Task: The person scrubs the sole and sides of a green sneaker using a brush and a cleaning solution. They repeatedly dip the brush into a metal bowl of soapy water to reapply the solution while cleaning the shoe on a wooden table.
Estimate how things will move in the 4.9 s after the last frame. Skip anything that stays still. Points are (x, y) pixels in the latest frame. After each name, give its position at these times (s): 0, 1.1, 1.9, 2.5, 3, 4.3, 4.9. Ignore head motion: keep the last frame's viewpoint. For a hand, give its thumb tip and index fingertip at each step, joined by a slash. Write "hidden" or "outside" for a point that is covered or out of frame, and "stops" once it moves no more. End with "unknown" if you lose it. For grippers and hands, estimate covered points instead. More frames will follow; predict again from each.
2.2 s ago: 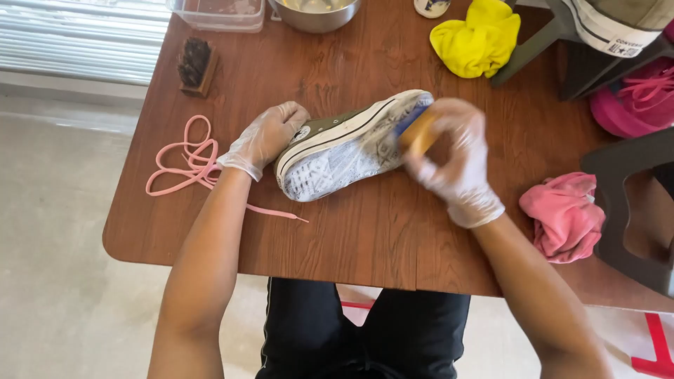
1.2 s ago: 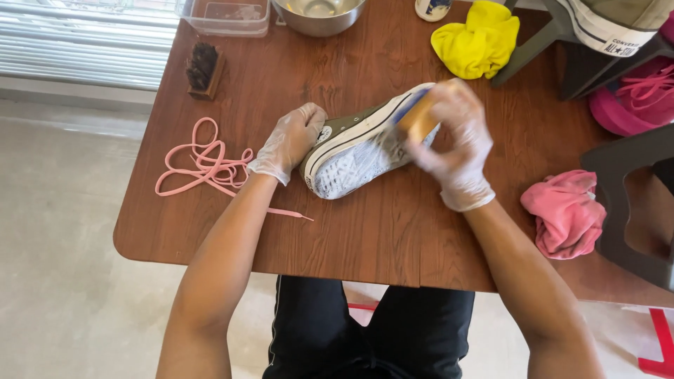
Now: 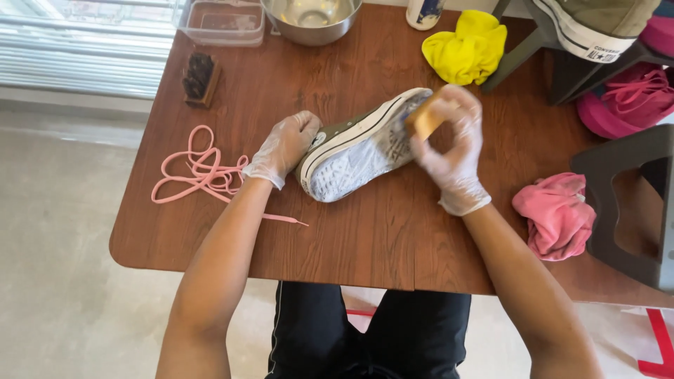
wooden brush with blue bristles: (424, 116) (425, 120) (432, 112) (405, 138) (384, 151) (398, 135) (372, 157)
left hand: (319, 124)/(323, 132) (315, 122)/(319, 128) (317, 123)/(322, 128) (316, 124)/(321, 129) (315, 127)/(318, 128) (335, 123)/(330, 125) (336, 124)/(331, 122)
right hand: (406, 138)/(432, 103) (401, 136)/(431, 98) (415, 131)/(440, 94) (381, 168)/(396, 126) (363, 186)/(388, 158) (373, 162)/(391, 125) (352, 191)/(358, 155)

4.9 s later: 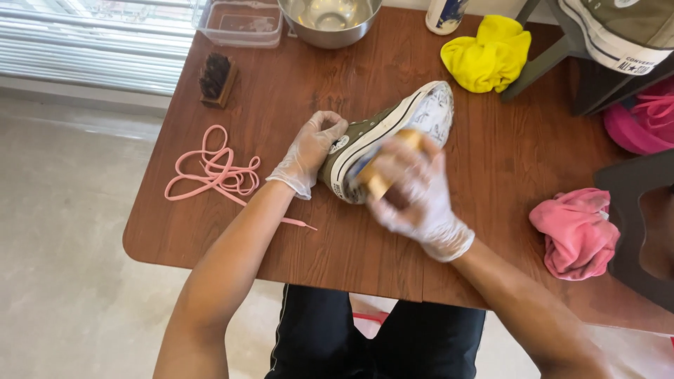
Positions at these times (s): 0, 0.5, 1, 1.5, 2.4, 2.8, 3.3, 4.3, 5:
wooden brush with blue bristles: (388, 164) (416, 138) (381, 164) (402, 146) (382, 168) (388, 169) (395, 172) (393, 165) (387, 177)
right hand: (365, 197)/(373, 161) (392, 167)/(411, 127) (361, 203)/(369, 161) (377, 182)/(389, 138) (365, 208)/(367, 171) (376, 206)/(370, 178) (385, 208)/(375, 187) (381, 194)/(371, 173) (373, 216)/(366, 189)

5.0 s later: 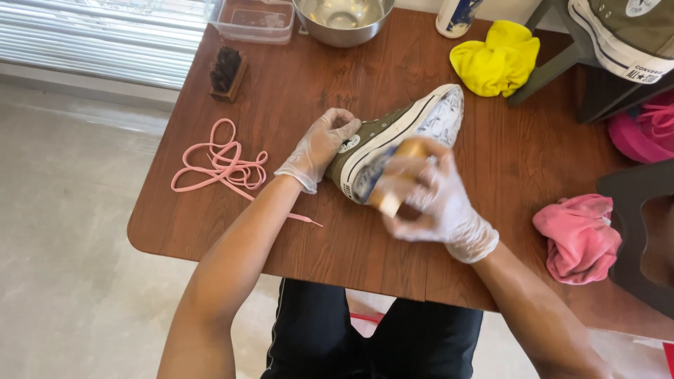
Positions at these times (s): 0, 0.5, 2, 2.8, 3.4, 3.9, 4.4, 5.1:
wooden brush with blue bristles: (396, 175) (415, 155) (417, 152) (390, 168) (403, 138) (364, 152) (390, 126) (346, 152)
right hand: (381, 213)/(376, 185) (390, 182)/(398, 143) (395, 189)/(410, 141) (370, 208)/(378, 165) (381, 168)/(393, 125) (347, 186)/(336, 160) (374, 134)/(365, 111) (333, 164)/(333, 164)

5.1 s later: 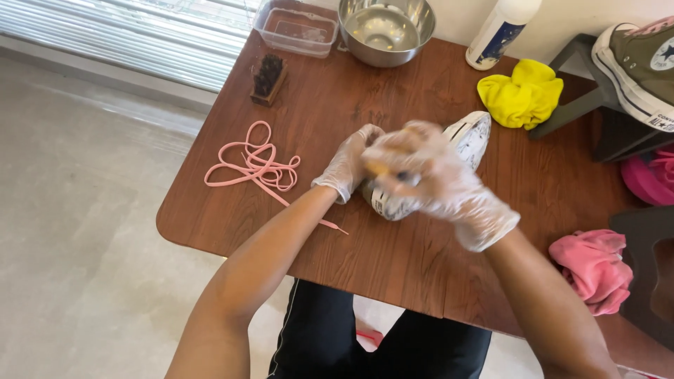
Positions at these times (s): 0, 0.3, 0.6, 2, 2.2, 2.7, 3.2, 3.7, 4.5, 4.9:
wooden brush with blue bristles: (393, 166) (411, 146) (443, 127) (459, 129) (403, 158) (485, 168) (466, 217) (460, 159) (467, 152) (442, 164)
right hand: (378, 176)/(378, 176) (389, 162)/(380, 146) (432, 137)/(428, 112) (441, 139)/(443, 112) (383, 186)/(376, 165) (527, 162)/(487, 145) (484, 208)/(448, 200) (435, 179)/(459, 149) (444, 163)/(466, 139) (413, 181)/(433, 151)

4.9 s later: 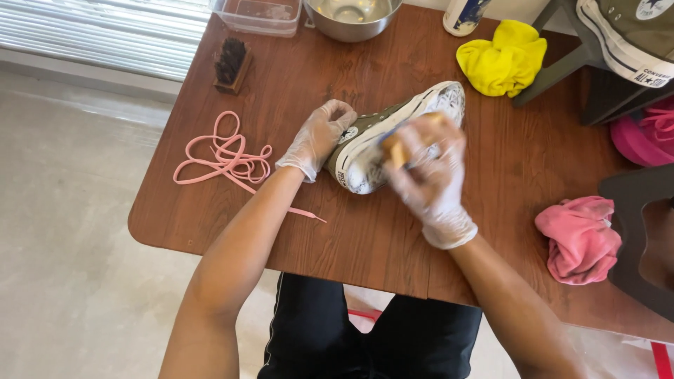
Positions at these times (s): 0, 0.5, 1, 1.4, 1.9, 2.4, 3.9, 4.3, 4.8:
green high-top sneaker with soapy sole: (390, 136) (391, 137) (391, 137) (383, 133) (377, 134) (372, 135) (368, 153) stops
wooden brush with blue bristles: (410, 142) (428, 133) (433, 138) (441, 125) (443, 128) (424, 144) (454, 124) (451, 119) (430, 127)
left hand: (356, 115)/(355, 117) (358, 114)/(357, 116) (358, 114)/(356, 114) (349, 111)/(348, 112) (343, 115)/(342, 115) (339, 116)/(339, 116) (338, 125)/(341, 130) stops
right hand: (382, 162)/(398, 128) (403, 150)/(417, 124) (411, 153)/(426, 126) (430, 136)/(443, 111) (428, 140)/(446, 112) (403, 156)/(413, 128) (430, 137)/(469, 116) (431, 130)/(467, 113) (397, 154)/(429, 117)

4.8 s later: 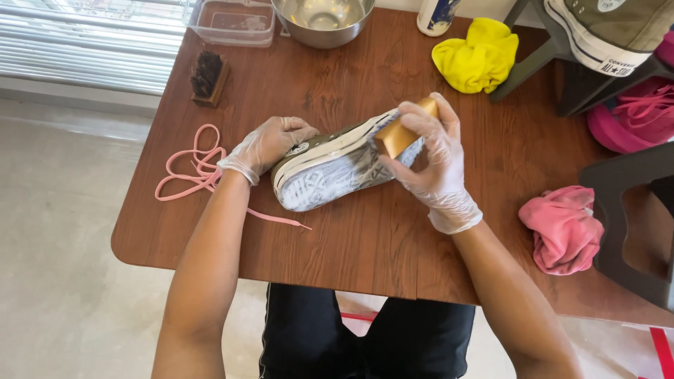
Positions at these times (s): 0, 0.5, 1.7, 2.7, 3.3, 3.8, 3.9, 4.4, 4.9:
wooden brush with blue bristles: (404, 130) (410, 125) (403, 133) (462, 122) (448, 128) (448, 126) (442, 131) (444, 131) (449, 124)
right hand: (375, 158)/(402, 119) (382, 149)/(406, 111) (374, 158)/(391, 122) (445, 135)/(465, 114) (429, 144)/(448, 119) (430, 143)/(447, 117) (428, 149)/(444, 121) (425, 162)/(452, 99) (437, 154)/(452, 101)

